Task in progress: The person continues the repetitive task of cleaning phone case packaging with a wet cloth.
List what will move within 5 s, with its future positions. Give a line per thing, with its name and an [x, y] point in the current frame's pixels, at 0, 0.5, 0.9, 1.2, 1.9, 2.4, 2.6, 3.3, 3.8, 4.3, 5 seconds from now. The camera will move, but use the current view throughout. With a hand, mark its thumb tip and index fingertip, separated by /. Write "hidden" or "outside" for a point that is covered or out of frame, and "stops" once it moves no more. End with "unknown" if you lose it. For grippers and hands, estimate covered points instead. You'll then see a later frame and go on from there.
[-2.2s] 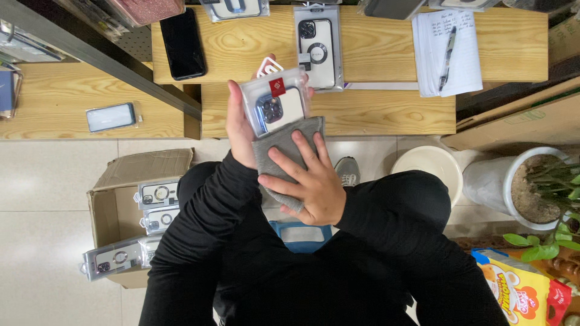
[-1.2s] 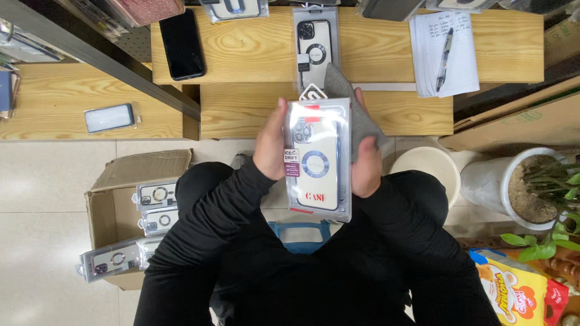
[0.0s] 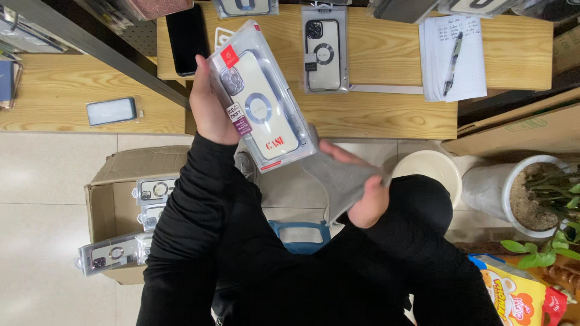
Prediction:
boxed blue-rimmed phone case: [262, 98] [316, 158] [273, 115] [258, 100] [308, 146] [313, 162] [310, 167] [313, 160] [261, 113] [272, 107] [230, 93]
gray cleaning cloth: [343, 178] [353, 152] [327, 179] [333, 174] [362, 134] [340, 122] [333, 129] [316, 148] [290, 180] [304, 155] [321, 137]
left hand: [200, 62]/[235, 53] [283, 100]/[303, 111] [223, 73]/[262, 67] [195, 67]/[229, 59] [265, 106]/[328, 103] [295, 126]/[333, 118] [293, 122]/[322, 116] [285, 110]/[329, 107] [202, 88]/[268, 61] [214, 86]/[254, 74] [159, 111]/[173, 65]
right hand: [378, 180]/[329, 153] [366, 172]/[346, 128] [340, 194]/[313, 159] [348, 185]/[318, 157] [386, 110]/[366, 104] [321, 160]/[326, 112] [303, 180]/[300, 130] [294, 193]/[282, 158] [288, 223]/[261, 197] [307, 207]/[298, 161] [347, 139]/[332, 126]

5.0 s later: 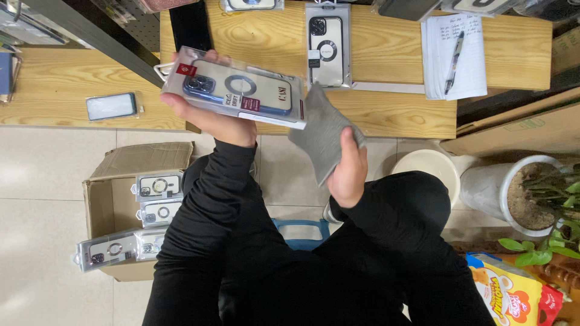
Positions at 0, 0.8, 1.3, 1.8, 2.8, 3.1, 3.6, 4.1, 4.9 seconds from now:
boxed blue-rimmed phone case: [236, 89] [290, 123] [264, 95] [293, 122] [280, 115] [268, 105] [314, 152] [300, 142] [260, 101]
gray cleaning cloth: [324, 134] [346, 121] [323, 148] [346, 124] [290, 165] [328, 163] [325, 107] [306, 130] [289, 170]
left hand: [165, 105]/[179, 60] [234, 156]/[234, 74] [226, 122]/[192, 66] [282, 88]/[279, 59] [260, 72]/[268, 70] [235, 61]/[251, 55] [319, 106]/[315, 98] [305, 94]/[288, 86] [225, 57]/[252, 63]
right hand: [350, 136]/[335, 124] [364, 118]/[345, 104] [355, 138]/[342, 125] [376, 122]/[358, 109] [303, 210]/[281, 183] [351, 149]/[361, 138] [328, 147]/[317, 108] [303, 172]/[293, 137] [303, 214]/[283, 187]

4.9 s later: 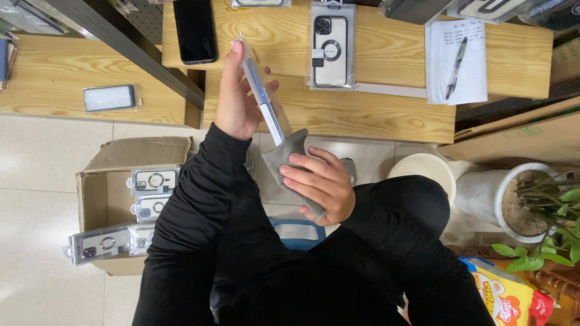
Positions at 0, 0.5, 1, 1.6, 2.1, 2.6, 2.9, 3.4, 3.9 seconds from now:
boxed blue-rimmed phone case: [265, 98] [308, 99] [322, 120] [309, 107] [300, 118] [287, 109] [295, 114] [288, 94] [283, 97]
gray cleaning cloth: [292, 168] [359, 128] [363, 136] [355, 142] [380, 127] [340, 120] [347, 110] [349, 148] [335, 151]
left hand: [233, 51]/[258, 59] [336, 141]/[300, 59] [352, 155]/[332, 83] [338, 136]/[315, 71] [336, 157]/[340, 89] [324, 143]/[323, 74] [337, 151]/[334, 84] [335, 124]/[295, 59] [323, 108]/[299, 64]
right hand: [305, 212]/[285, 185] [401, 131]/[363, 108] [394, 141]/[365, 101] [386, 145]/[354, 109] [408, 149]/[383, 101] [328, 165]/[322, 126] [331, 156]/[329, 114] [374, 136]/[342, 123] [347, 163]/[327, 135]

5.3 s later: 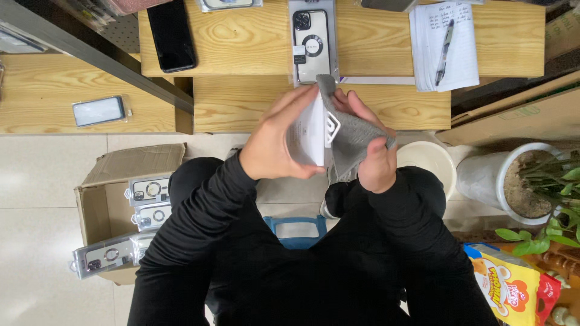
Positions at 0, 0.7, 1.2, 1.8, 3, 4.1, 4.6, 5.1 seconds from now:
boxed blue-rimmed phone case: [308, 134] [298, 111] [304, 123] [307, 145] [302, 154] [310, 162] [282, 126] [232, 98]
gray cleaning cloth: [352, 136] [342, 132] [344, 137] [333, 142] [317, 125] [322, 115] [289, 154] [279, 160]
left hand: [325, 176]/[317, 90] [330, 143]/[286, 70] [272, 95]/[268, 70] [299, 123]/[318, 88] [283, 111]/[316, 99] [302, 121]/[326, 107] [239, 99]/[281, 76] [164, 70]/[214, 43]
right hand: [385, 145]/[350, 100] [377, 120]/[345, 102] [343, 110]/[339, 101] [327, 113]/[320, 106] [295, 174]/[296, 129] [303, 171]/[308, 112] [272, 209]/[253, 175] [292, 191]/[269, 169]

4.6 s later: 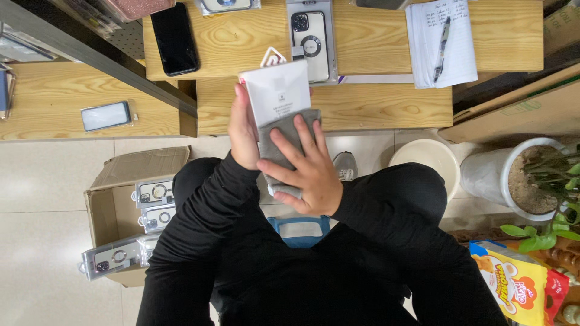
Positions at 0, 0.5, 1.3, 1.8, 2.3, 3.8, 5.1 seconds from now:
boxed blue-rimmed phone case: [283, 122] [234, 96] [302, 149] [243, 98] [302, 146] [241, 101] [226, 91]
gray cleaning cloth: [290, 149] [280, 156] [322, 106] [281, 152] [318, 120] [284, 146] [294, 146]
left hand: [240, 97]/[281, 74] [168, 70]/[216, 44] [283, 101]/[312, 86] [182, 70]/[227, 42] [290, 116]/[306, 86] [179, 68]/[244, 49] [165, 71]/[199, 31]
right hand: [274, 203]/[255, 170] [293, 186]/[271, 165] [302, 154]/[300, 108] [282, 195]/[263, 168] [335, 175]/[308, 119] [293, 190]/[272, 163] [314, 134]/[309, 123]

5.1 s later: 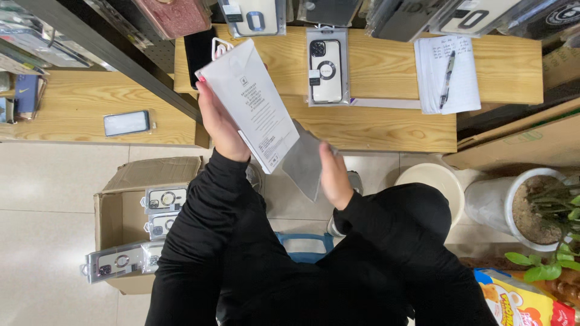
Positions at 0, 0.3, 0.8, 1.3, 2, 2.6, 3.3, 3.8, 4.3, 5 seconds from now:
boxed blue-rimmed phone case: [251, 106] [299, 140] [294, 140] [257, 121] [294, 137] [276, 122] [266, 110] [253, 115] [264, 124] [305, 126]
gray cleaning cloth: [305, 161] [330, 114] [297, 154] [282, 168] [331, 117] [285, 160] [292, 150] [329, 143] [386, 80] [389, 79]
left hand: [200, 86]/[232, 54] [270, 104]/[299, 92] [257, 99]/[310, 99] [204, 81]/[246, 66] [261, 101]/[286, 83] [234, 86]/[271, 67] [212, 101]/[250, 87] [201, 104]/[242, 83] [222, 87]/[250, 83] [299, 84]/[282, 76]
right hand: [325, 150]/[320, 140] [325, 173]/[316, 118] [282, 204]/[269, 163] [287, 210]/[267, 186] [349, 164]/[329, 112] [278, 210]/[259, 177] [295, 197]/[285, 160] [345, 140]/[339, 134] [408, 83]/[399, 94] [319, 139]/[322, 110]

